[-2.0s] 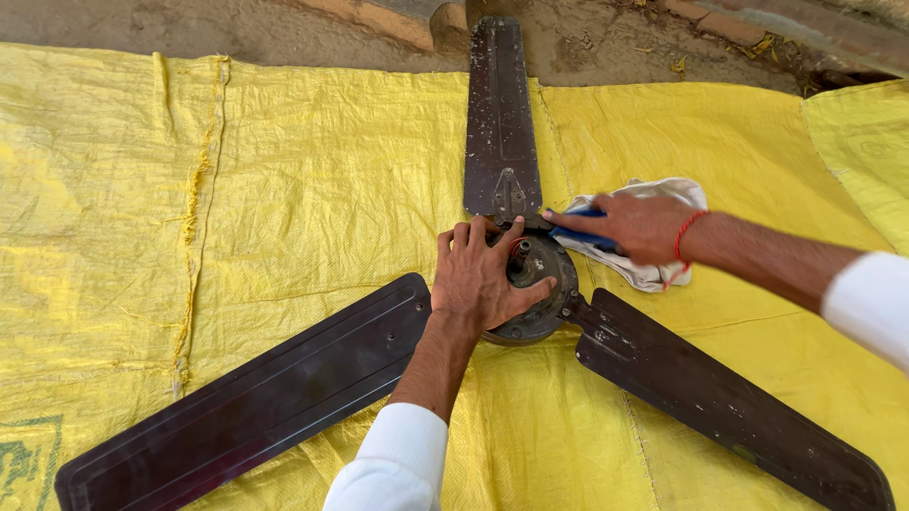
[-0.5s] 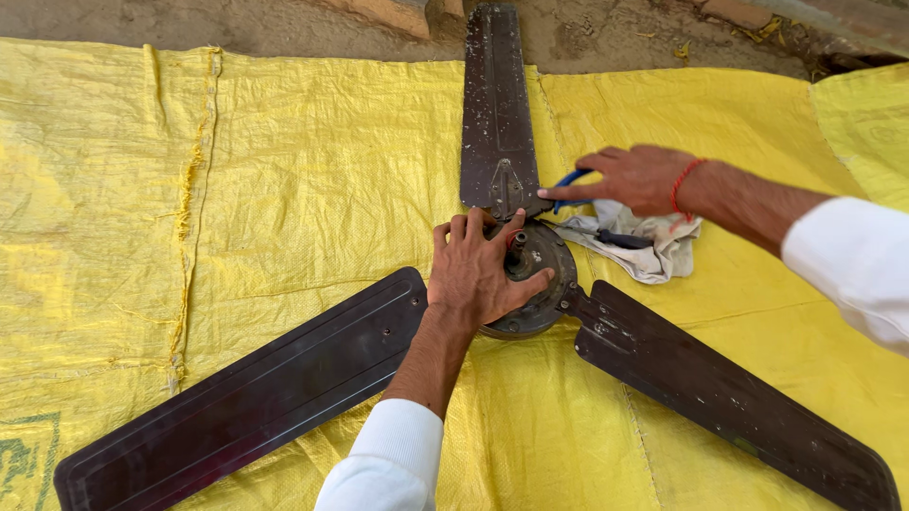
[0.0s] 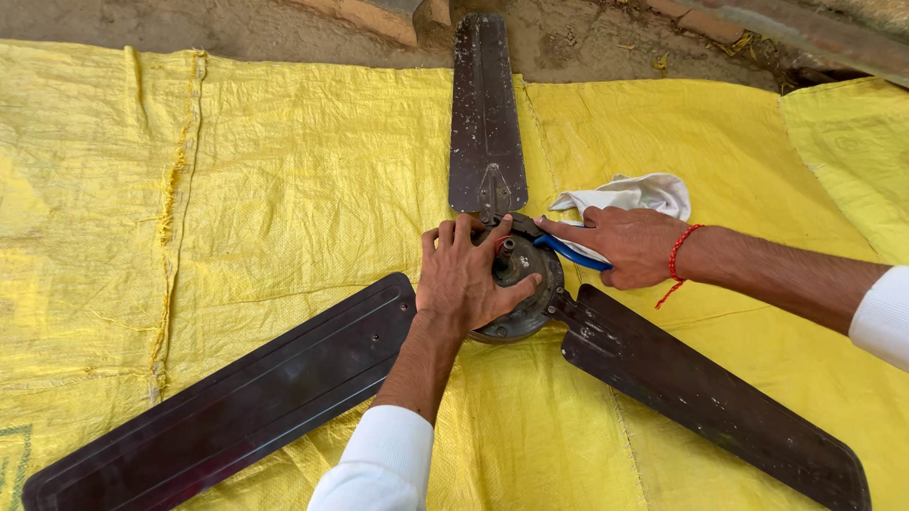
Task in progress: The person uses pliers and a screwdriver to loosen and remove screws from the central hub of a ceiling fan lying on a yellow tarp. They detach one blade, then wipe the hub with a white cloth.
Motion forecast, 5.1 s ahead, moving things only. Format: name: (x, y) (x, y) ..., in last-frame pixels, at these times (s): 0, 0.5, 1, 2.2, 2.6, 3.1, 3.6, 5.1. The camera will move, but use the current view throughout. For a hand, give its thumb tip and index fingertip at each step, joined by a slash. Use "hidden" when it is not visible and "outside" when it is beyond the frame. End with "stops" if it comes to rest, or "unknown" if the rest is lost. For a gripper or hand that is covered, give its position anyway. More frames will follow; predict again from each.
blue-handled pliers: (557, 243) (549, 202) (554, 236) (552, 238) (551, 223) (556, 228) (555, 223) (549, 201)
right hand: (608, 276)/(540, 220) (607, 194)/(523, 204) (603, 262)/(536, 214) (604, 272)/(535, 218) (606, 235)/(532, 212) (598, 253)/(541, 212) (612, 239)/(539, 211) (599, 199)/(535, 173)

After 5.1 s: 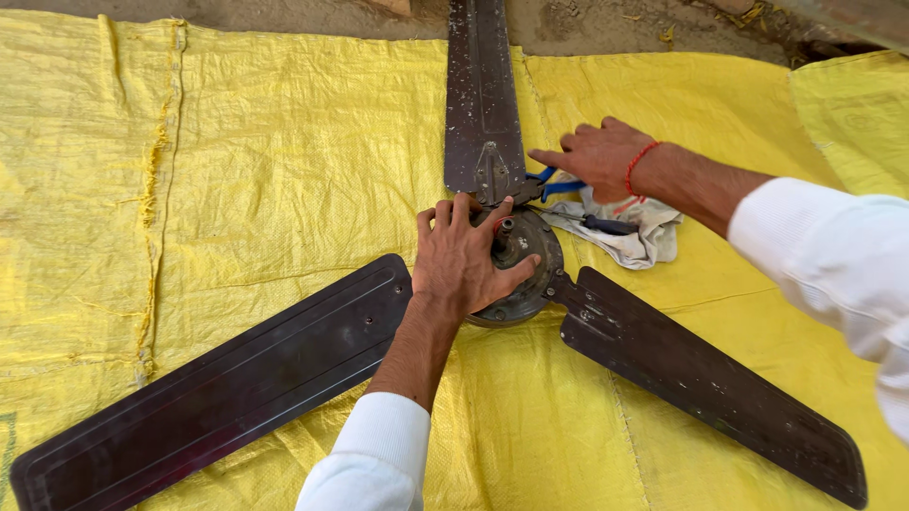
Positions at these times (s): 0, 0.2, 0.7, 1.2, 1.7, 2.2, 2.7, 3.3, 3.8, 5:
blue-handled pliers: (550, 185) (554, 207) (551, 221) (550, 199) (551, 218) (553, 182) (590, 195) (599, 196) stops
dark-handled screwdriver: (589, 221) (589, 221) (589, 221) (589, 221) (589, 221) (589, 221) (589, 221) (586, 170) (571, 171) (522, 163)
left hand: (539, 267)/(506, 204) (539, 266)/(505, 203) (540, 265)/(503, 199) (538, 265)/(504, 204) (539, 265)/(501, 203) (538, 269)/(500, 202) (541, 265)/(484, 201) (539, 267)/(483, 204) (540, 267)/(485, 202) (540, 268)/(489, 199)
right hand: (600, 183)/(535, 155) (605, 239)/(564, 180) (604, 263)/(575, 220) (603, 212)/(575, 183) (600, 249)/(583, 216) (582, 193)/(594, 174) (613, 222)/(609, 200) (596, 181)/(586, 169) (573, 171)/(576, 167) (528, 157)/(535, 146)

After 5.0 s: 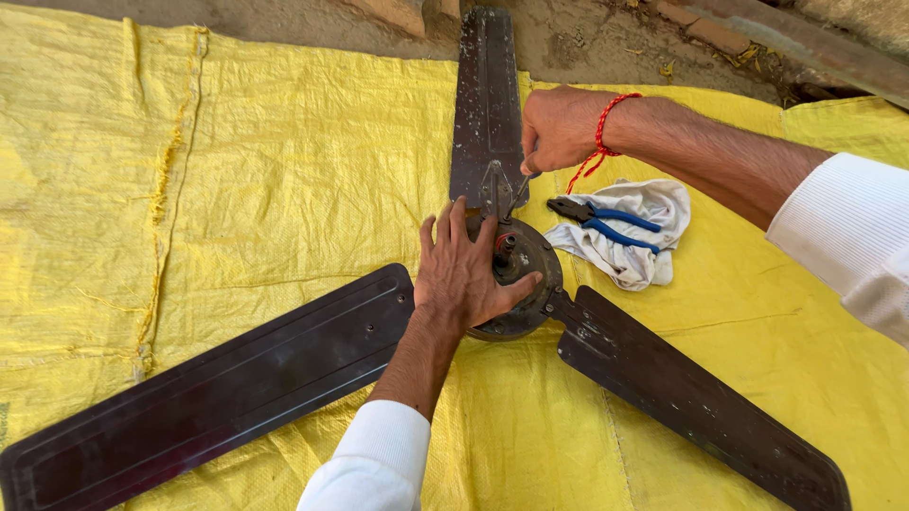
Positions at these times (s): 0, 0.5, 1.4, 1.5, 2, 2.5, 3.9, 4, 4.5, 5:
right hand: (531, 174)/(539, 163) (537, 174)/(532, 169) (546, 176)/(544, 164) (536, 180)/(530, 169) (561, 178)/(536, 174) (535, 174)/(543, 169) (539, 171)/(533, 172) (542, 171)/(535, 175) (560, 157)/(532, 164) (524, 179)/(510, 151)

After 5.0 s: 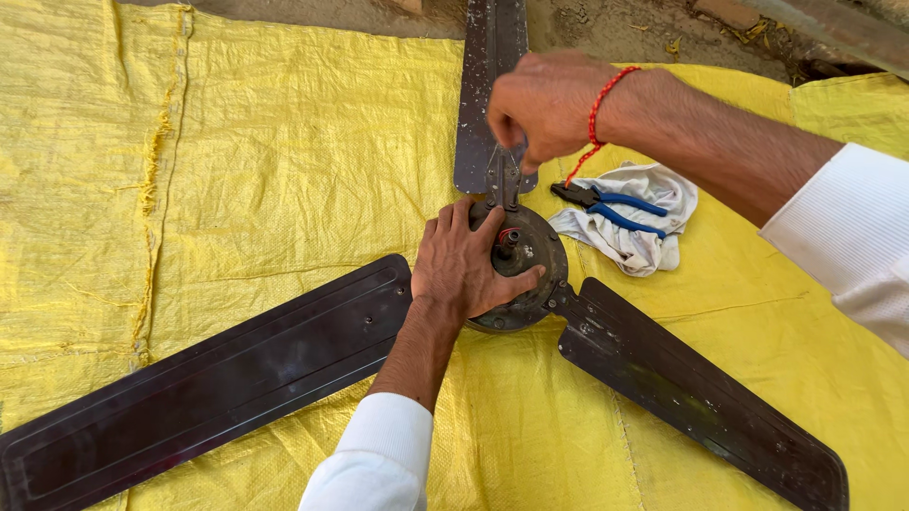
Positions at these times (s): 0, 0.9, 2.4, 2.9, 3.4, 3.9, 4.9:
dark-handled screwdriver: (524, 168) (536, 152) (524, 160) (520, 174) stops
right hand: (529, 172)/(515, 143) (538, 163)/(537, 147) (535, 167)/(521, 151) (525, 168)/(534, 156) (532, 168)/(576, 153) (519, 153)/(544, 153) (542, 175)/(555, 155)

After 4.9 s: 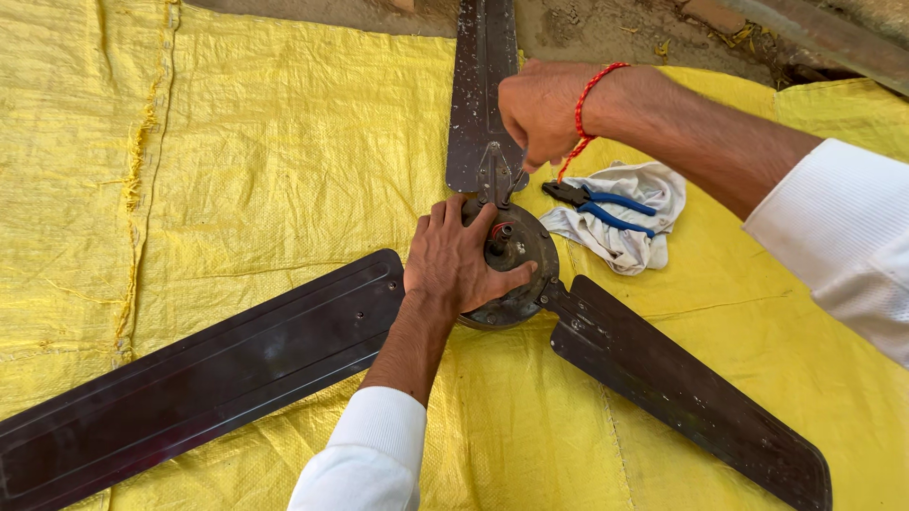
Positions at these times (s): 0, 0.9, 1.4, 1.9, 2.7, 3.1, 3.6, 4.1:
right hand: (535, 172)/(548, 152) (504, 181)/(511, 138) (523, 159)/(499, 140) (538, 147)/(504, 142) (512, 164)/(562, 140) (517, 160)/(519, 146) (516, 148)/(543, 128) (519, 155)/(560, 150)

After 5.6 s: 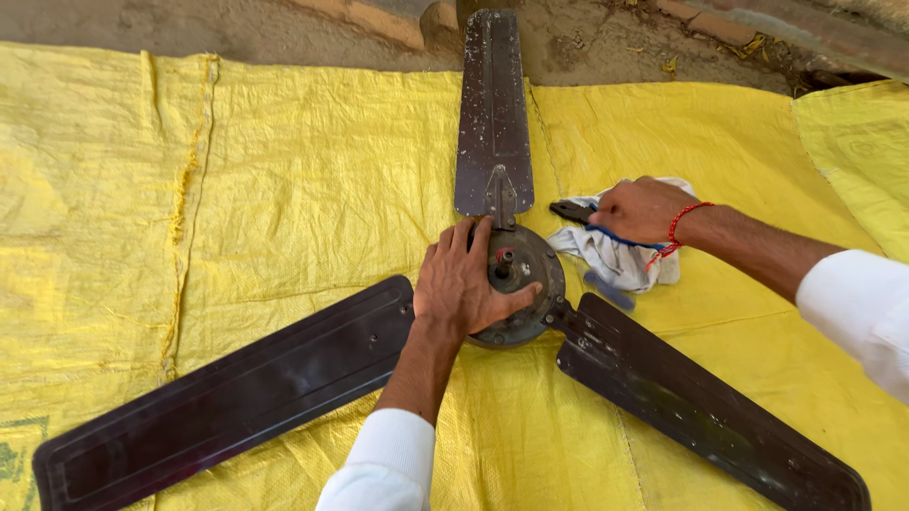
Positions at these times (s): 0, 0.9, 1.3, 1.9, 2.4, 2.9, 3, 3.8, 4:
blue-handled pliers: (596, 220) (592, 189) (524, 251) (542, 220) (538, 204) (516, 196) (511, 198) (464, 190) (483, 179)
right hand: (601, 228)/(611, 227) (589, 226)/(587, 179) (545, 296)/(519, 224) (594, 232)/(512, 216) (580, 222)/(562, 180) (512, 166)/(572, 137) (511, 167)/(559, 139) (450, 174)/(447, 156) (502, 178)/(473, 156)

